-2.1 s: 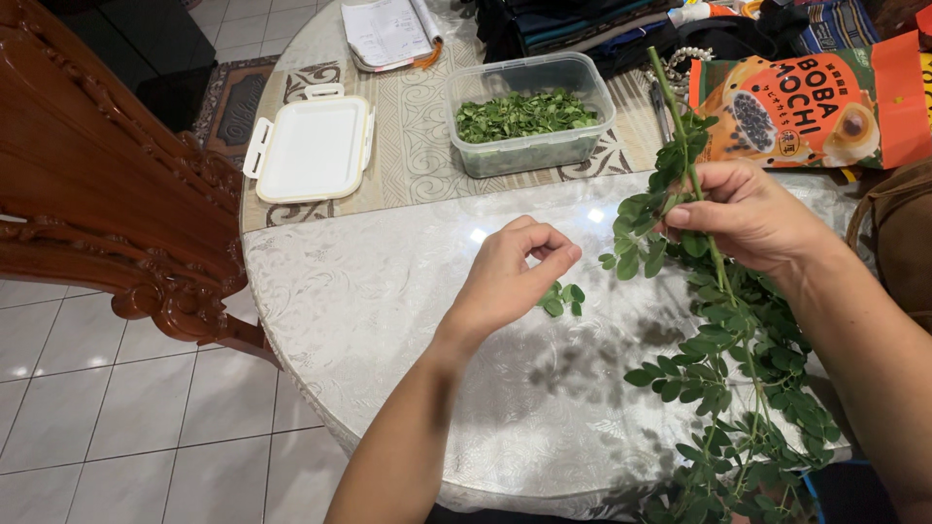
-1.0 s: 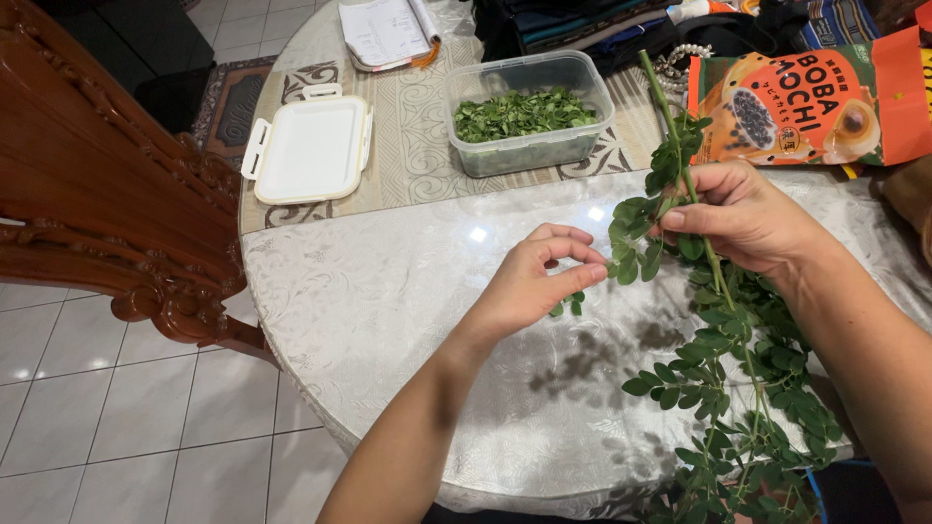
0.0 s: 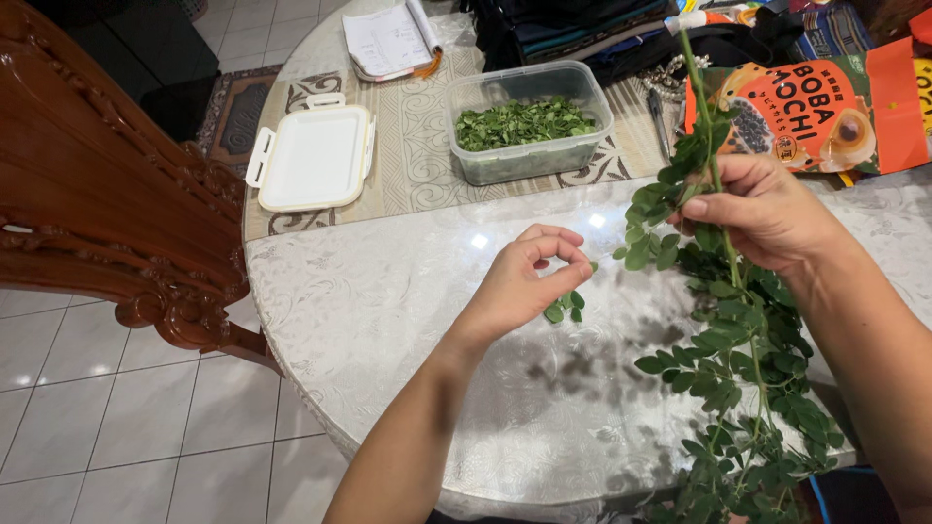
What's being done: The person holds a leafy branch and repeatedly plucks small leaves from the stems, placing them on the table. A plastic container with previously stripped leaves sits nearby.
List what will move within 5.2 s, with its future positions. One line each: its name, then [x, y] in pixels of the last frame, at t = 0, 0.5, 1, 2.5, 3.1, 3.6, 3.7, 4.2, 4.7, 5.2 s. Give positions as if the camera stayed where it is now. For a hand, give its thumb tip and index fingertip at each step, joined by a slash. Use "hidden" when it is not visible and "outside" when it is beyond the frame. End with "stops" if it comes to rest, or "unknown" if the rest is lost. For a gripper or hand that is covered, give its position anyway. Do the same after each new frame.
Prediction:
leafy green branch: [744, 309] [740, 306] [736, 309] [735, 308] [727, 316] stops
small oval green leaf: [593, 268] [610, 317] stops
left hand: [586, 272]/[582, 274] [582, 278]/[585, 271] [605, 281]/[603, 268] [601, 279]/[596, 255] [614, 282]/[607, 273] [604, 277]/[601, 276] [605, 277]/[602, 275] [599, 275]/[594, 276] stops
right hand: [689, 207]/[683, 198] [688, 212]/[678, 201] [678, 217]/[670, 208] [680, 212]/[673, 202] [669, 222]/[657, 211] [670, 220]/[663, 209] stops

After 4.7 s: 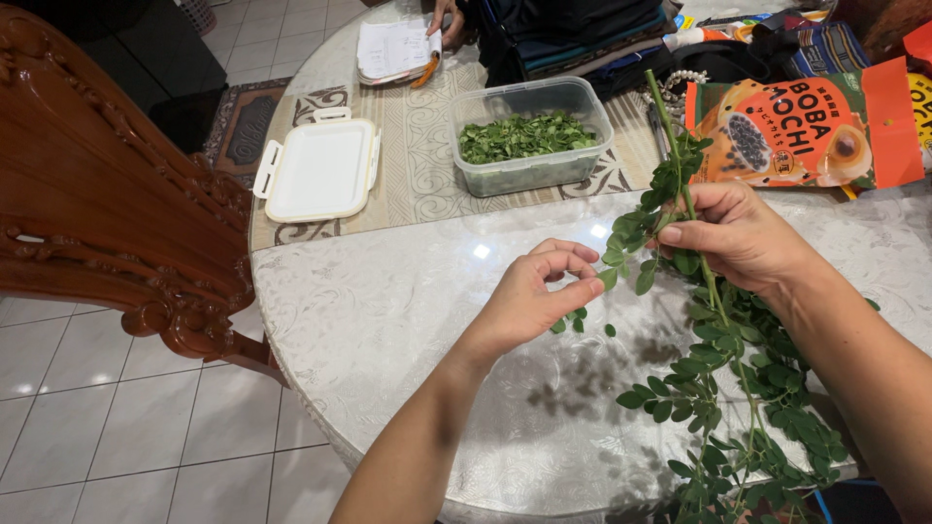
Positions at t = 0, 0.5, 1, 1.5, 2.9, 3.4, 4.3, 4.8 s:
small pointed green leaf: [607, 279] [606, 279] [603, 279] [599, 282] [578, 300] stops
left hand: [598, 289]/[592, 289] [597, 289]/[590, 291] [594, 287]/[590, 290] [592, 288]/[585, 292] [599, 276]/[603, 275] [608, 287]/[608, 284] [582, 273]/[580, 278] [573, 288]/[569, 284]
right hand: [669, 232]/[663, 223] [670, 234]/[666, 226] [670, 232]/[666, 226] [688, 217]/[684, 209] [663, 232]/[659, 227] [657, 240]/[649, 233] [678, 224]/[673, 217] [675, 227]/[671, 220]

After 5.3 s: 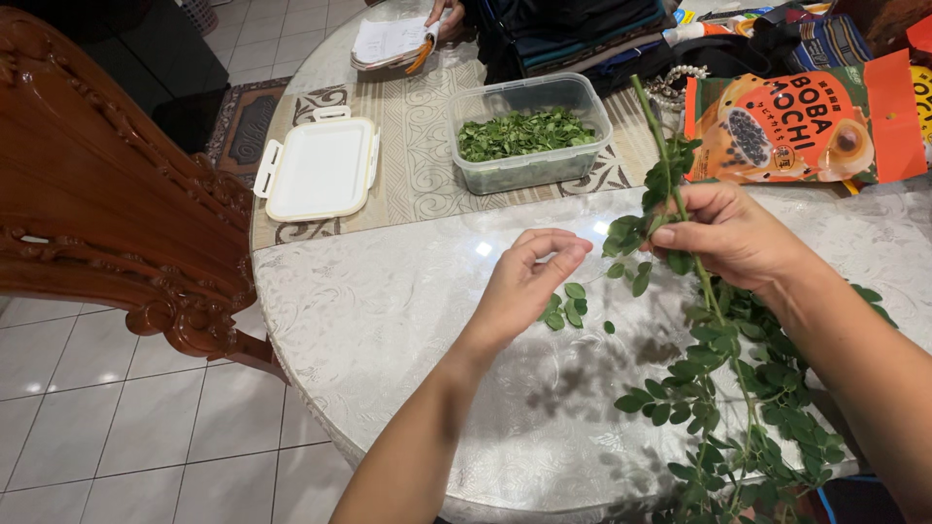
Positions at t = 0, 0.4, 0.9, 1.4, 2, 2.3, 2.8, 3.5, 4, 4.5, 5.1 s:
left hand: [577, 253]/[588, 249] [595, 270]/[597, 259] [588, 268]/[587, 266] [578, 260]/[575, 262] [563, 262]/[563, 261] [576, 254]/[582, 250] [588, 263]/[598, 254] [591, 270]/[588, 271] [587, 273]/[585, 276] [579, 268]/[574, 274] [595, 270]/[593, 268]
right hand: [662, 234]/[657, 229] [656, 246]/[646, 237] [654, 245]/[645, 239] [653, 246]/[646, 242] [664, 237]/[658, 230] [664, 239]/[656, 233] [658, 243]/[649, 236] [652, 251]/[646, 251] [654, 249]/[649, 248] [670, 232]/[665, 226] [649, 240]/[659, 225]

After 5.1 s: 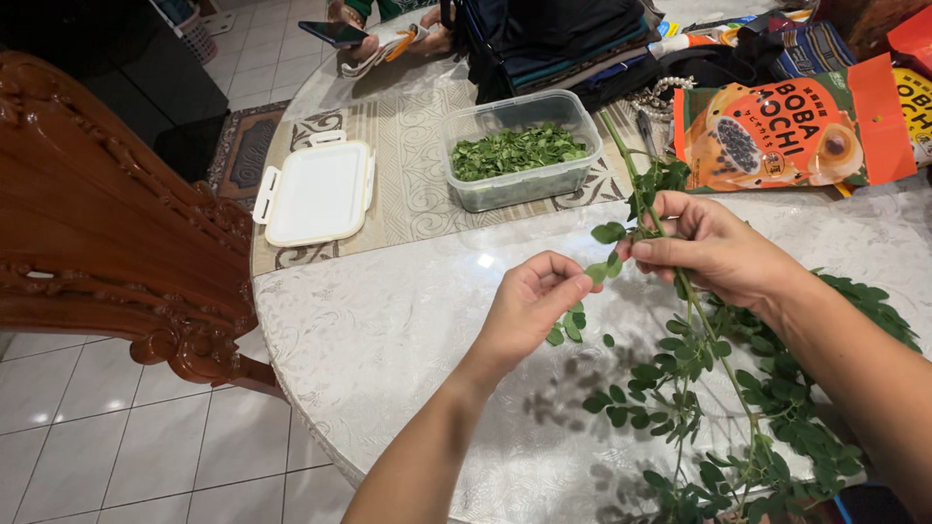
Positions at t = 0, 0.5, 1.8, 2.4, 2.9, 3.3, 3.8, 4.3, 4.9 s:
left hand: [585, 282]/[584, 280] [588, 287]/[587, 286] [591, 294]/[585, 290] [598, 295]/[594, 288] [596, 299]/[591, 292] [593, 305]/[586, 302] [589, 301]/[591, 291] [610, 307]/[596, 292] [601, 298]/[590, 292]
right hand: [638, 250]/[648, 234] [630, 265]/[631, 235] [633, 261]/[637, 230] [625, 271]/[626, 241] [626, 273]/[630, 245] [635, 267]/[637, 238] [627, 272]/[631, 244] [617, 277]/[619, 248] [625, 272]/[624, 245]

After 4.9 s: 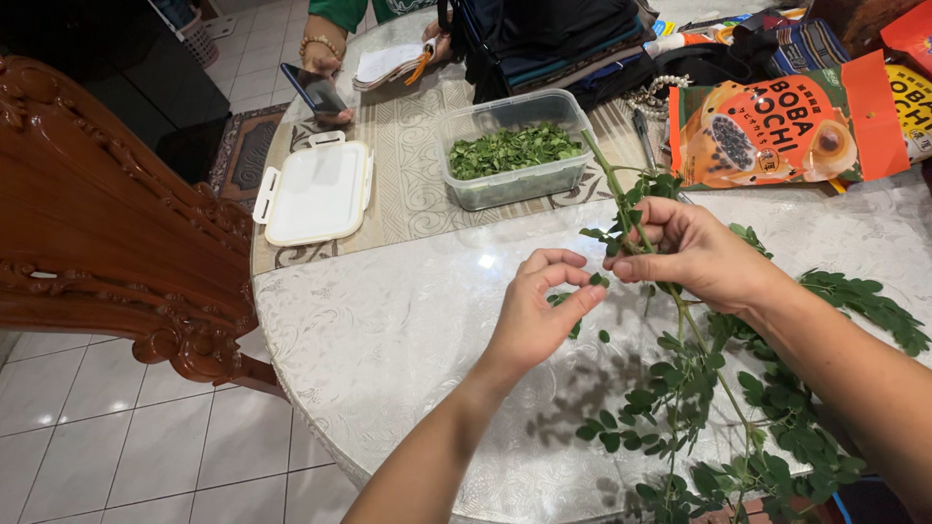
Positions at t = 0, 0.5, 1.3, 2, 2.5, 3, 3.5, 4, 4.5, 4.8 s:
left hand: [600, 297]/[589, 291] [602, 298]/[591, 281] [582, 281]/[577, 281] [591, 287]/[587, 288] [587, 302]/[589, 288] [597, 286]/[588, 263] [577, 275]/[573, 270] [579, 236]/[577, 228] [617, 272]/[604, 263] [597, 260]/[595, 259]
right hand: [623, 271]/[623, 244] [616, 286]/[621, 257] [617, 284]/[614, 257] [616, 284]/[623, 258] [631, 258]/[637, 231] [626, 261]/[630, 234] [623, 258]/[627, 236] [640, 234]/[640, 233] [636, 238]/[636, 228] [630, 241]/[633, 230]

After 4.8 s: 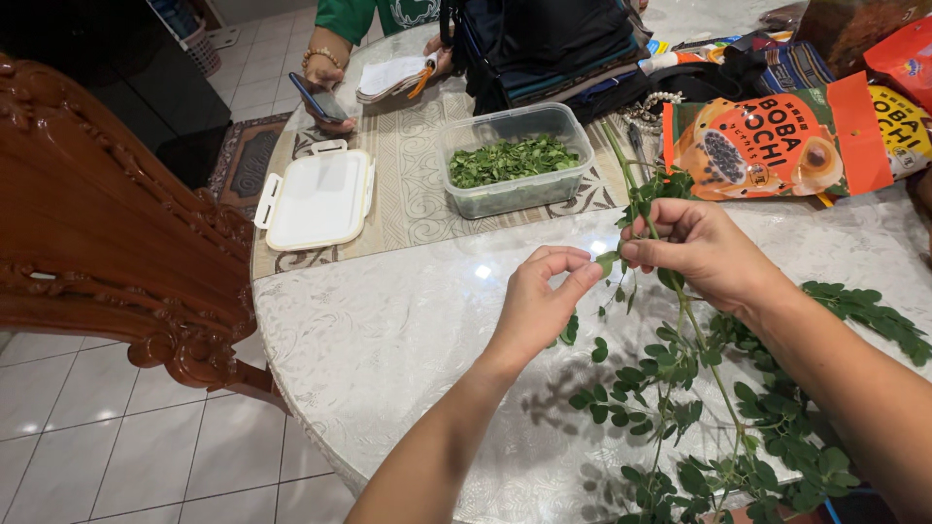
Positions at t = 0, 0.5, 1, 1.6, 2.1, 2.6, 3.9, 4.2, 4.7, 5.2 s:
left hand: [596, 272]/[593, 271] [590, 272]/[584, 276] [585, 279]/[576, 279] [590, 282]/[582, 283] [594, 285]/[586, 287] [590, 285]/[581, 289] [604, 291]/[596, 283] [601, 290]/[596, 286] [592, 302]/[590, 293] [578, 290]/[578, 275]
right hand: [628, 254]/[630, 244] [633, 250]/[634, 239] [646, 245]/[644, 231] [628, 272]/[628, 257] [620, 284]/[619, 265] [624, 281]/[621, 265] [618, 287]/[624, 269] [620, 289]/[622, 268] [635, 263]/[634, 240] [643, 253]/[635, 226]

